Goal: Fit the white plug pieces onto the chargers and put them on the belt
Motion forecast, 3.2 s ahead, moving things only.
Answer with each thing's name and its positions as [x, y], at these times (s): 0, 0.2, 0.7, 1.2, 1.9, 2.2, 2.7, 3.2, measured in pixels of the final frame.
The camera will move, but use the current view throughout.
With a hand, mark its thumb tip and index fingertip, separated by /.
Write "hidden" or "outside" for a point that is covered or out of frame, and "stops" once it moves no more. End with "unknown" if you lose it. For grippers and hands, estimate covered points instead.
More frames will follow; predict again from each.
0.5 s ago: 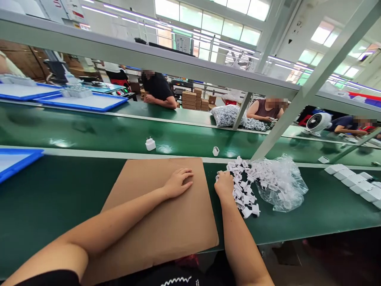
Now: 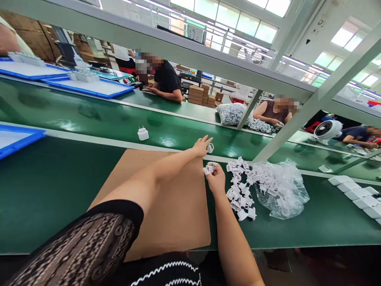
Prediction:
white charger body: [210, 148] [210, 149] [186, 175] [187, 179] [182, 179] [182, 178] [185, 178] [165, 135]
white plug piece: [208, 170] [209, 167] [199, 166] [175, 169] [169, 176] [170, 176] [180, 180] [166, 132]
left hand: [208, 152]/[212, 141] [210, 153]/[214, 149] [194, 180]/[190, 174] [190, 187]/[189, 181] [189, 185]/[187, 183] [189, 186]/[187, 184] [191, 183]/[193, 177] [170, 138]/[168, 134]
right hand: [204, 169]/[208, 164] [208, 166]/[207, 162] [203, 170]/[207, 164] [195, 171]/[200, 162] [193, 180]/[187, 176] [195, 181]/[189, 178] [191, 178]/[196, 167] [189, 179]/[194, 168]

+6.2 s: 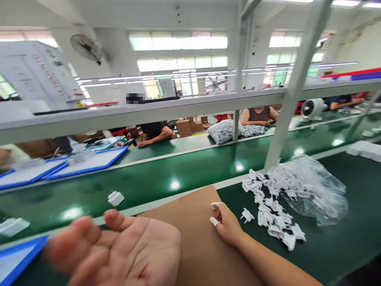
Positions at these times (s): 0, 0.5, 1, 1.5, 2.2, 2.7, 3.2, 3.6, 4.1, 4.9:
white charger body: hidden hidden hidden [253, 163] [253, 163] [253, 163] [253, 163] [219, 175] [212, 214] [211, 216]
white plug piece: [247, 215] [247, 215] [247, 215] [247, 215] [238, 201] [226, 205] [224, 210] [227, 205] [209, 218] [200, 220]
left hand: [157, 235]/[176, 204] [246, 239]/[249, 231] [231, 225]/[234, 213] [210, 201]/[213, 201] [210, 200]/[213, 201] [209, 195]/[212, 197] [234, 174]/[236, 165] [225, 180]/[224, 175] [214, 224]/[212, 217] [213, 223]/[210, 223]

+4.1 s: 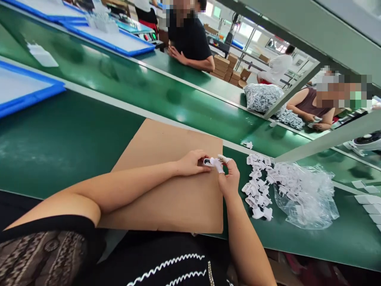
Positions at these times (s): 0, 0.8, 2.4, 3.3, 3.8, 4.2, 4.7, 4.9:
white charger body: [208, 162] [209, 162] [171, 98] [145, 82] stops
white plug piece: [216, 163] [208, 158] [166, 91] [144, 76] stops
white plug piece: hidden hidden [221, 132] [214, 154] [211, 154] stops
left hand: [211, 169]/[211, 164] [211, 168]/[208, 166] [180, 104]/[177, 102] [213, 156]/[212, 149] [209, 150]/[205, 151] [206, 151]/[205, 154] stops
right hand: [220, 165]/[218, 157] [217, 166]/[209, 158] [222, 132]/[224, 125] [211, 156]/[213, 151] [211, 154]/[211, 152] stops

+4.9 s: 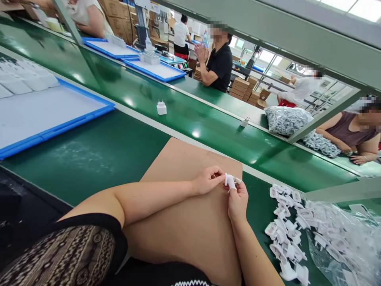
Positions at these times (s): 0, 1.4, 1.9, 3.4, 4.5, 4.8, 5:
white plug piece: [229, 181] [228, 180] [230, 182] [228, 185] [224, 186] [216, 188] [213, 188]
left hand: [226, 177]/[223, 180] [228, 177]/[225, 177] [230, 178]/[223, 180] [230, 187]/[222, 183] [228, 166]/[230, 157] [267, 168]/[268, 164] [271, 174]/[281, 164]
right hand: [229, 181]/[229, 179] [227, 182]/[230, 176] [228, 182]/[229, 177] [226, 182]/[228, 183] [222, 185]/[224, 183] [214, 187]/[216, 186] [213, 192]/[215, 189]

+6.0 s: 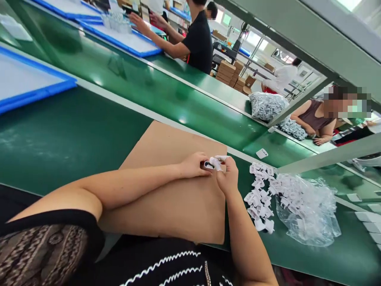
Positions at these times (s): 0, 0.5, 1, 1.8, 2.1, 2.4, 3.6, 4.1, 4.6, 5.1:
white charger body: [208, 164] [200, 162] [201, 162] [206, 116] [167, 101] [116, 81] stops
white plug piece: [215, 163] [202, 161] [205, 161] [210, 116] [168, 97] [113, 72] stops
white charger body: [262, 153] [262, 153] [262, 153] [262, 153] [262, 153] [235, 137] [206, 163] [203, 162] stops
white plug piece: hidden hidden hidden [250, 171] [244, 163] [242, 162] [211, 164] stops
left hand: [212, 174]/[210, 169] [210, 172]/[207, 170] [211, 172]/[207, 170] [200, 123]/[197, 120] [208, 121]/[201, 106] [234, 144]/[228, 130] [211, 169]/[210, 168] stops
right hand: [217, 163]/[215, 159] [218, 169]/[210, 166] [217, 169]/[210, 166] [247, 173]/[247, 166] [239, 164]/[244, 160] [236, 162]/[241, 157] [216, 166]/[210, 160] [218, 167]/[209, 161] [219, 166]/[211, 163] [221, 167]/[213, 165]

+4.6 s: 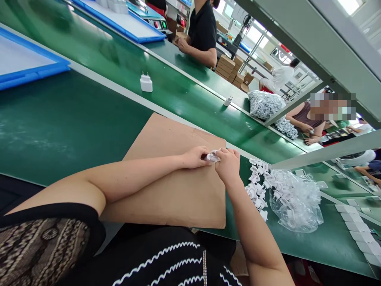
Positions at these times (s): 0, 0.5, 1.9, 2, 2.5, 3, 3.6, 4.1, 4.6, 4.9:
white charger body: [210, 156] [207, 159] [203, 101] [158, 42] stops
white plug piece: [214, 156] [214, 157] [192, 98] [187, 93] stops
left hand: [212, 164]/[210, 162] [211, 165]/[211, 162] [186, 108]/[176, 94] [188, 111]/[179, 95] [215, 149]/[217, 145] [193, 113]/[198, 109] [216, 148]/[218, 153] [216, 148]/[218, 153] [215, 147]/[218, 150] [214, 150]/[218, 154]
right hand: [220, 161]/[212, 159] [221, 163]/[214, 160] [218, 157]/[217, 149] [220, 155]/[219, 148] [217, 156]/[215, 150] [216, 156]/[211, 152] [220, 157]/[211, 162] [220, 157]/[211, 157] [217, 156]/[209, 161] [217, 158]/[209, 157]

